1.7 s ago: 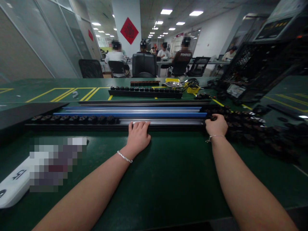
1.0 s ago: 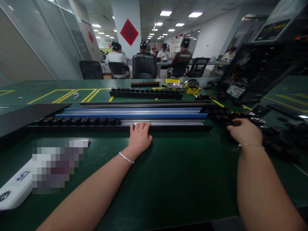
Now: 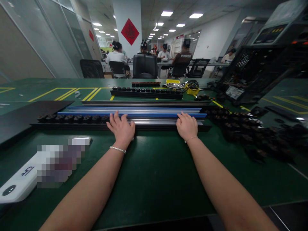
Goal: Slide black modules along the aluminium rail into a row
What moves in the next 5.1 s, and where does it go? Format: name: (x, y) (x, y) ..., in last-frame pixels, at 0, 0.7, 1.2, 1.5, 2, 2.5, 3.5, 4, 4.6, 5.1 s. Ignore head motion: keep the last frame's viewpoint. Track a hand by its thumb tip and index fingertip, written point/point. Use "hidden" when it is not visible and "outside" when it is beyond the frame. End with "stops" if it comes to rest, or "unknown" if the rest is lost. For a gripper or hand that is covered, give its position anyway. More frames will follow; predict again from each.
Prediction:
black plastic module: (119, 118) (123, 118) (126, 118) (127, 118) (128, 118) (129, 118) (130, 118) stops
left hand: (131, 122)/(127, 116) (130, 122)/(129, 119) (131, 122)/(131, 120) (132, 122)/(133, 120) (133, 121)/(132, 120) (133, 122)/(133, 120) (135, 122)/(135, 119) stops

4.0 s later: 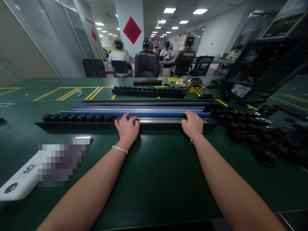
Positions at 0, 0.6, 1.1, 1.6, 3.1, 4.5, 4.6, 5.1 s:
black plastic module: (131, 117) (132, 117) (132, 117) (133, 117) (137, 118) (139, 118) stops

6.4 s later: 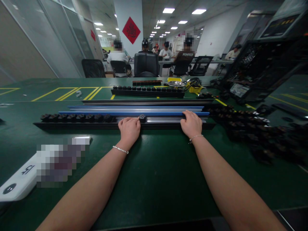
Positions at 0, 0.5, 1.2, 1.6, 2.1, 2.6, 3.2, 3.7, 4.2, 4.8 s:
black plastic module: (142, 118) (143, 118) (145, 119) (146, 119) (147, 119) (148, 119) (149, 118) (150, 119) stops
left hand: (138, 121)/(140, 119) (140, 121)/(141, 119) (141, 122)/(143, 120) (141, 122)/(143, 120) (141, 122)/(144, 120) (142, 122)/(145, 120) (144, 123)/(146, 120) stops

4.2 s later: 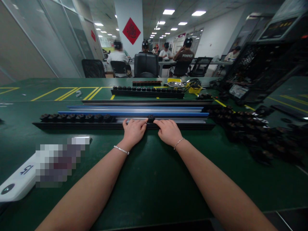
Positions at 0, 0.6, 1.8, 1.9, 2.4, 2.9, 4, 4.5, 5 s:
black plastic module: (151, 119) (152, 119) (154, 119) (155, 119) (156, 119) (158, 118) (162, 119) (163, 119) (165, 119)
right hand: (160, 129)/(153, 122) (161, 129)/(154, 122) (164, 128)/(157, 122) (165, 128)/(158, 122) (166, 127)/(159, 122) (167, 127)/(161, 122) (171, 126)/(165, 122) (172, 126)/(166, 122) (173, 126)/(167, 123)

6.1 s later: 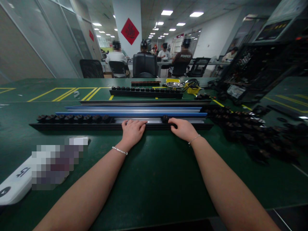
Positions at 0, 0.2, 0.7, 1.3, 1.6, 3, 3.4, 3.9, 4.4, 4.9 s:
black plastic module: (165, 119) (165, 119) (168, 119) (169, 119) (170, 119) (175, 120) (177, 119) (181, 118) (182, 118) (184, 118)
right hand: (172, 126)/(167, 123) (172, 126)/(168, 123) (174, 126)/(170, 123) (175, 126)/(172, 123) (176, 126)/(173, 124) (182, 124)/(178, 124) (180, 119)/(182, 117) (178, 119)/(179, 116) (179, 119)/(180, 115) (180, 120)/(183, 117)

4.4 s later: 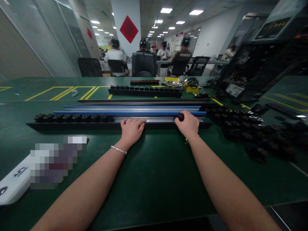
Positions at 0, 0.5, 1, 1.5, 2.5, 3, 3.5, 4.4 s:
black plastic module: (181, 117) (183, 117) (184, 117) (187, 117) (191, 117) (194, 117) (197, 117) (204, 117)
right hand: (178, 118)/(179, 113) (179, 118)/(182, 116) (180, 118)/(185, 115) (183, 119)/(186, 115) (187, 119)/(191, 116) (190, 119)/(194, 116) (193, 119)/(197, 116) (199, 119)/(204, 116)

